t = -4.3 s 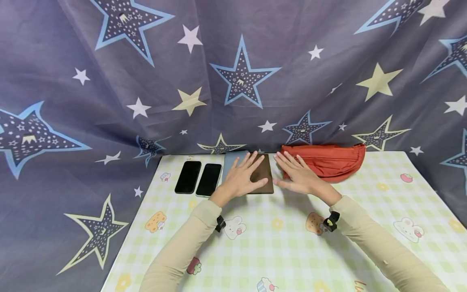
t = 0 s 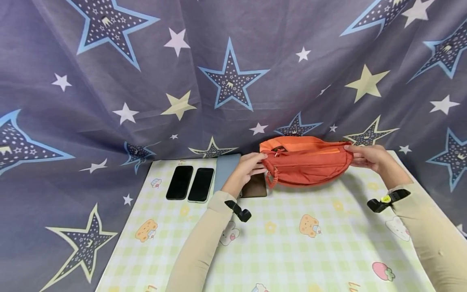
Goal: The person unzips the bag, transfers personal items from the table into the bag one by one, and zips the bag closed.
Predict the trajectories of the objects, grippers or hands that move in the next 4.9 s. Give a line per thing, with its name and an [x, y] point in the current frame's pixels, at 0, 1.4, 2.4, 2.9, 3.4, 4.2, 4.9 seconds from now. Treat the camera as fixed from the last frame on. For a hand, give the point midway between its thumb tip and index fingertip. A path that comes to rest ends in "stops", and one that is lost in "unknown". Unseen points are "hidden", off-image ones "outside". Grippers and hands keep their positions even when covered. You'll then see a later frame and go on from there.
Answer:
red-orange waist bag: [306, 163] [302, 172] stops
left hand: [261, 157] [258, 165] [259, 163] [260, 163] [260, 164] [265, 168] [265, 167]
right hand: [338, 148] [332, 158] [331, 141] [292, 154] [275, 177] stops

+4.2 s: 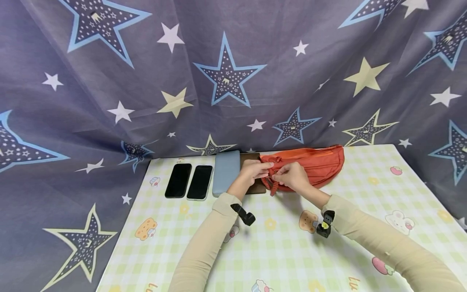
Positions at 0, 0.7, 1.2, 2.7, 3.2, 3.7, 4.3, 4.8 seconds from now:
right hand: [269, 177] [272, 175] [273, 173] [279, 169] [284, 168] [289, 165] [297, 159] [303, 158]

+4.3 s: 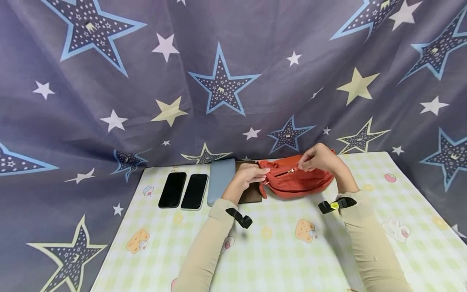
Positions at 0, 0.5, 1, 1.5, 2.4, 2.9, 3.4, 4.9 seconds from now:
right hand: [292, 166] [298, 165] [304, 164] [306, 162] [317, 158] [322, 155] [329, 155] [325, 165]

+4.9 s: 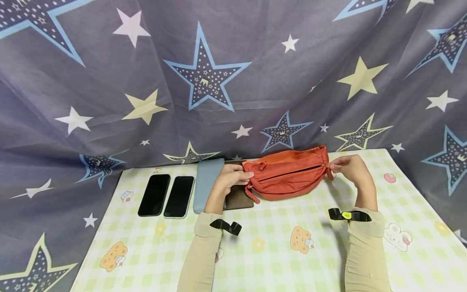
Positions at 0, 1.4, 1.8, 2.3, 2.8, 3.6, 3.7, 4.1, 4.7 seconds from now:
red-orange waist bag: [287, 174] [284, 174] [286, 175] [286, 175] [286, 175] [289, 180] [287, 182] [291, 188] [294, 185]
left hand: [246, 172] [240, 166] [252, 156] [269, 164] [272, 168] [270, 168] [270, 173] [275, 179] [268, 171]
right hand: [323, 166] [311, 157] [299, 171] [285, 173] [284, 172] [299, 171] [300, 171] [295, 172] [296, 162]

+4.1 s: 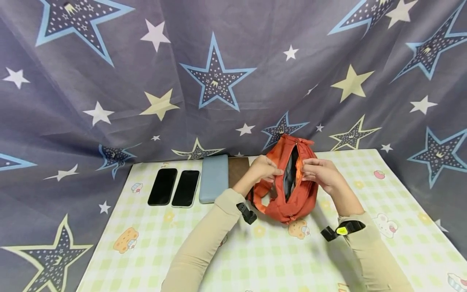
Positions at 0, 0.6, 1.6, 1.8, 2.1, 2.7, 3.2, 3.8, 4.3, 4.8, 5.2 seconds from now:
left hand: [275, 172] [269, 166] [262, 179] [263, 177] [262, 178] [262, 178] [258, 170] [208, 152] [188, 167] [185, 177] [185, 178]
right hand: [293, 165] [294, 156] [284, 163] [286, 162] [290, 160] [290, 163] [289, 165] stops

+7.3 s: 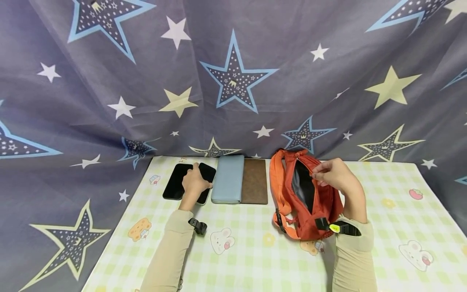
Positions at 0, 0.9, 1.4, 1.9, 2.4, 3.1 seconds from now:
smartphone in a pale case: [201, 183] [201, 184] [199, 182] [221, 170] [254, 178] [287, 182]
left hand: [200, 173] [191, 175] [189, 173] [207, 164] [241, 169] [274, 173]

